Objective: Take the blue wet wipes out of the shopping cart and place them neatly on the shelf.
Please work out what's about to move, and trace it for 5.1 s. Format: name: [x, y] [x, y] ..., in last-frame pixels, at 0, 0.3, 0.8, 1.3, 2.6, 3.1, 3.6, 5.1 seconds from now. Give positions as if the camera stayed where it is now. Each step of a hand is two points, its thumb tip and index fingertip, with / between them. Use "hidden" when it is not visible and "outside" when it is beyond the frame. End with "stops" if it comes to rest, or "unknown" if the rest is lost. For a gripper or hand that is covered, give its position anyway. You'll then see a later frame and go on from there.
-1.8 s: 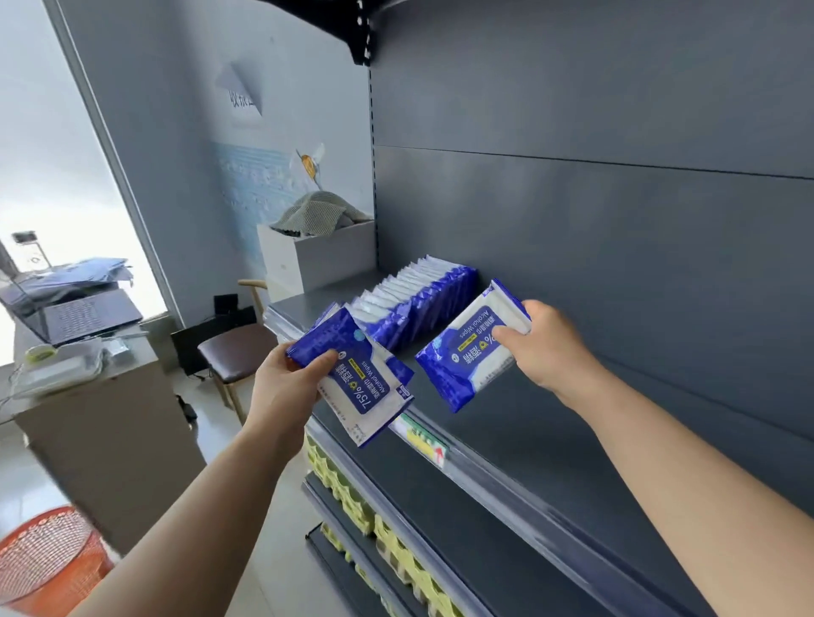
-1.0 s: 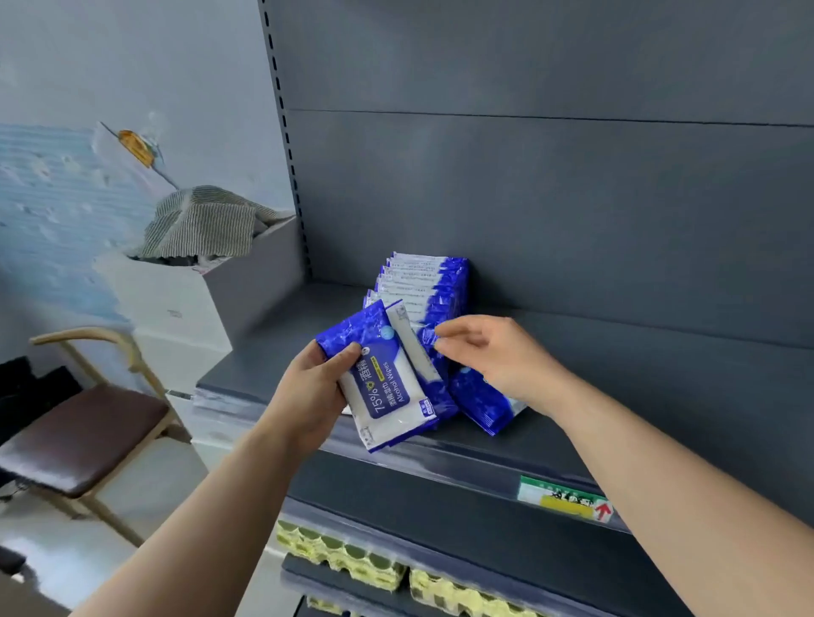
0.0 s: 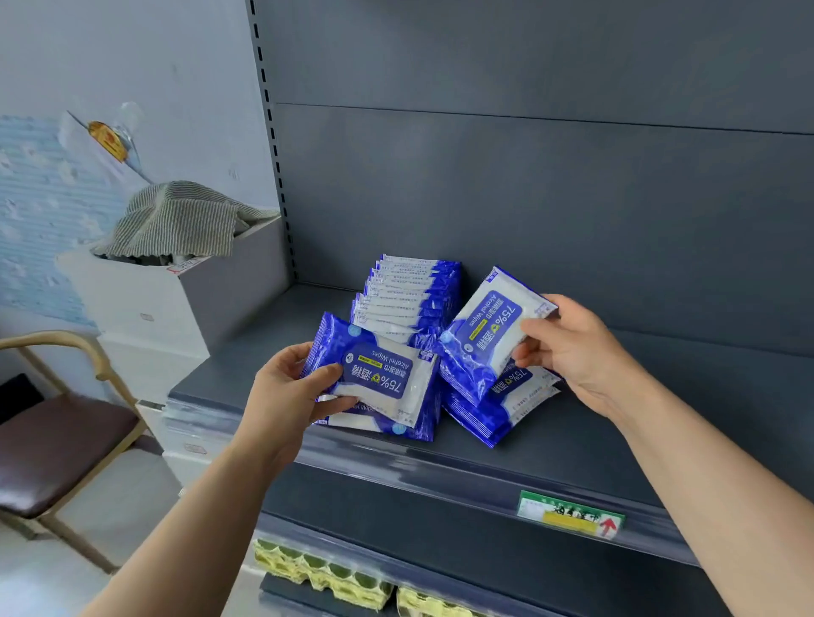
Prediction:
blue alcohol wipes pack: [371, 370] [373, 376] [370, 367] [343, 376] [383, 342] [382, 340] hidden hidden
blue alcohol wipes pack: [493, 332] [483, 353] [434, 368] [419, 370] [384, 381] [384, 379] [359, 385] hidden
pair of blue alcohol wipes packs: [504, 403] [504, 403] [504, 403] [504, 403] [485, 390] [505, 349] [405, 362] [371, 400]
left hand: [339, 365]/[334, 352] [344, 364]/[345, 349] [370, 325]/[380, 327] [360, 328]/[373, 334] [367, 367]/[360, 323] [367, 369]/[343, 326] [358, 344]/[362, 348] [347, 392]/[326, 363]
right hand: [519, 326]/[515, 310] [506, 319]/[494, 315] [425, 322]/[429, 323] [414, 345]/[405, 318] [491, 394]/[527, 385] [528, 368]/[569, 272] [424, 359]/[421, 323] [377, 397]/[382, 363]

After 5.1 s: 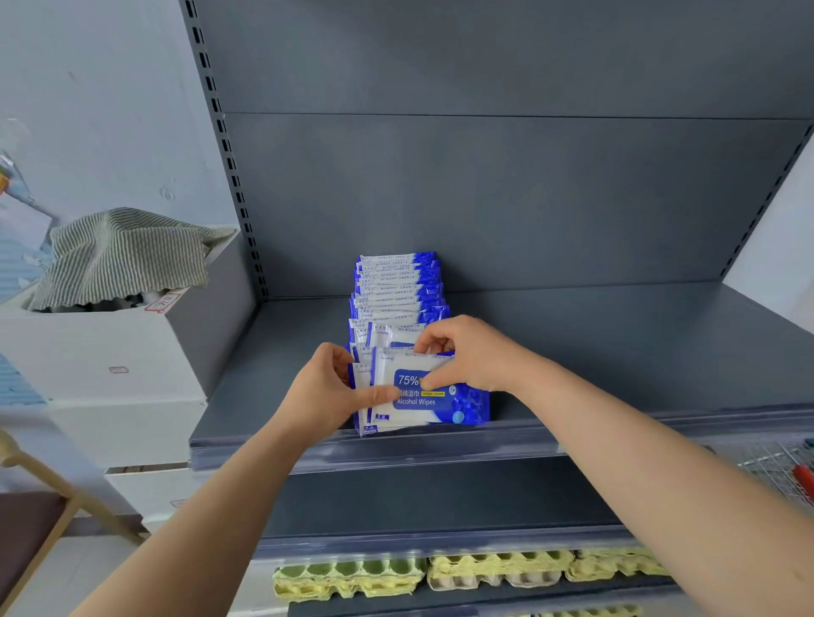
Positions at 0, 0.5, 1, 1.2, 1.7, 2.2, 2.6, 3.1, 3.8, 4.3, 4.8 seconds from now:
pair of blue alcohol wipes packs: [426, 389] [417, 378] [417, 392] [410, 393] [406, 393] [408, 396] [408, 396] [408, 396] [408, 395] [408, 392] [405, 398]
left hand: [398, 389]/[359, 369] [396, 389]/[366, 352] [396, 406]/[372, 349] [386, 390]/[366, 330] [381, 391]/[373, 348] [356, 311]/[351, 312] [354, 297]/[363, 303] [364, 306]/[343, 306] [388, 398]/[371, 365] [384, 405]/[363, 378] [375, 392]/[361, 402]
right hand: [422, 387]/[416, 355] [436, 385]/[438, 309] [437, 406]/[446, 311] [425, 406]/[448, 306] [427, 398]/[443, 325] [433, 320]/[451, 302] [434, 289]/[459, 281] [433, 306]/[454, 286] [431, 401]/[439, 321] [433, 390]/[435, 322] [430, 396]/[448, 326]

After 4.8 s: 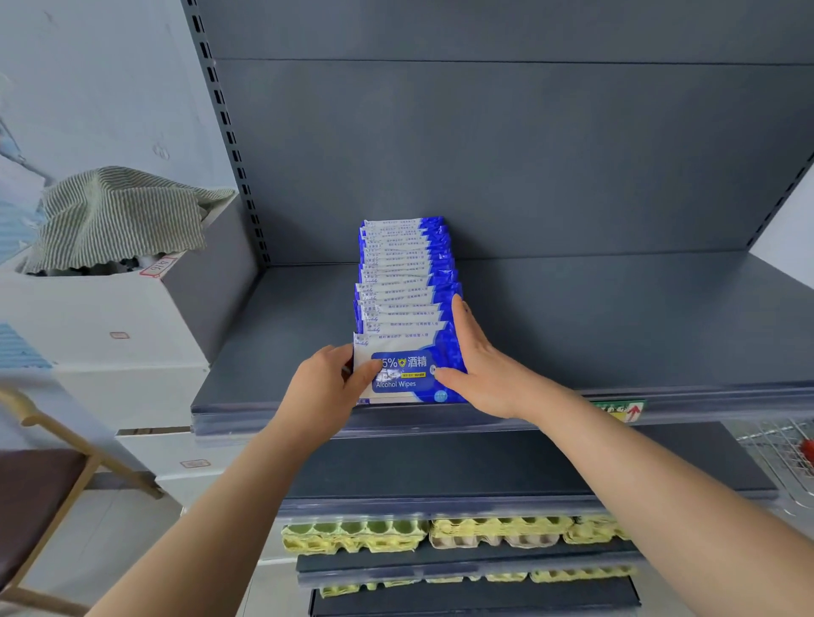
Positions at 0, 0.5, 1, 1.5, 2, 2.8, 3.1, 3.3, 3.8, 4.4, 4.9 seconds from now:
pair of blue alcohol wipes packs: [408, 368] [448, 376] stops
left hand: [378, 361]/[364, 371] [468, 309]/[452, 300] outside outside outside outside outside outside outside outside outside
right hand: [435, 366]/[455, 294] [558, 326]/[551, 298] outside outside outside outside outside outside outside outside outside

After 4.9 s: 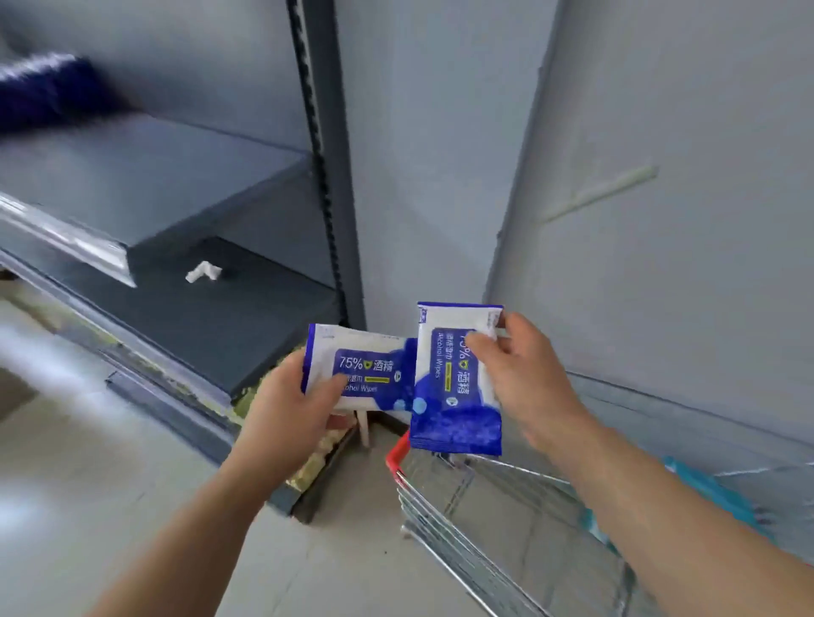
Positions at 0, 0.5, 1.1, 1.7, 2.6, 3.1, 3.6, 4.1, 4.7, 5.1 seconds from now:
blue alcohol wipes pack: [362, 369] outside outside outside outside outside hidden hidden hidden hidden
blue alcohol wipes pack: [457, 378] outside outside outside outside outside outside outside outside outside
left hand: [341, 369]/[347, 359] outside outside outside outside outside outside outside outside outside
right hand: [470, 338]/[466, 333] outside outside outside outside outside outside outside outside outside

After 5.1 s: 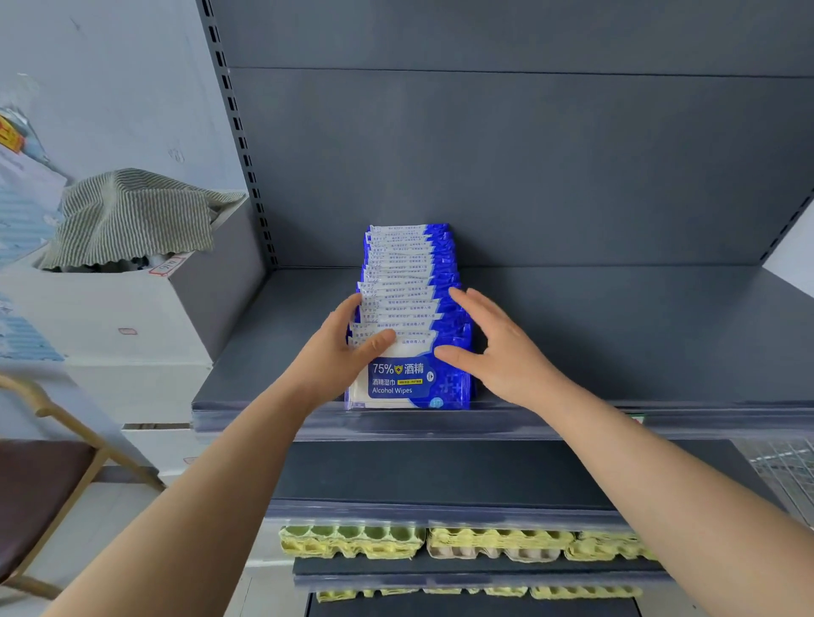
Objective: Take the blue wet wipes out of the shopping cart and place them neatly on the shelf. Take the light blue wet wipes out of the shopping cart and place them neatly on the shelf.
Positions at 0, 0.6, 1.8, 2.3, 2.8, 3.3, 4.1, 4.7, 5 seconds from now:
left hand: [392, 331]/[373, 295] [376, 289]/[377, 275] [671, 341]/[643, 344] outside outside outside outside outside outside
right hand: [438, 347]/[450, 290] [458, 288]/[452, 291] [754, 347]/[730, 325] outside outside outside outside outside outside

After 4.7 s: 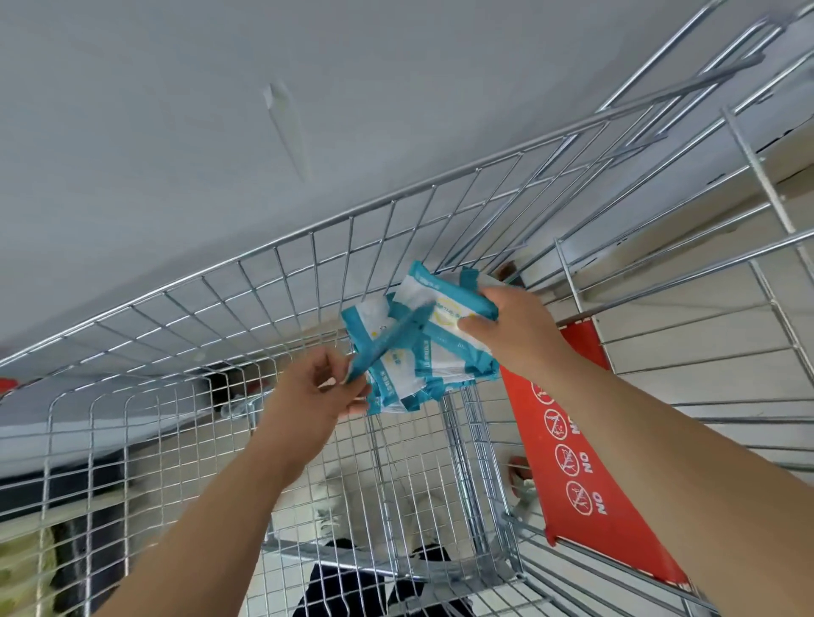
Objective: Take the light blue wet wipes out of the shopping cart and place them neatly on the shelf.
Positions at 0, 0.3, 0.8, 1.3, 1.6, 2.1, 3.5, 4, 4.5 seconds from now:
light blue wet wipes pack: [388, 341] [413, 374] [383, 358] [351, 353] [356, 351] [345, 350] hidden hidden hidden
light blue wet wipes pack: [448, 315] [462, 329] [437, 368] [399, 353] [399, 349] [393, 354] hidden hidden hidden
bunch of light blue wet wipes packs: hidden [487, 305] [487, 305] [476, 310] [466, 328] [450, 326] hidden hidden hidden
left hand: [360, 386]/[350, 383] [397, 369]/[385, 386] [388, 371]/[375, 352] [358, 362]/[357, 347] [359, 362]/[357, 347] [346, 361]/[343, 341] unknown
right hand: [461, 314]/[477, 316] [482, 342]/[479, 351] [454, 358]/[430, 357] [480, 328]/[484, 314] [476, 336]/[476, 332] [467, 330]/[475, 316] unknown

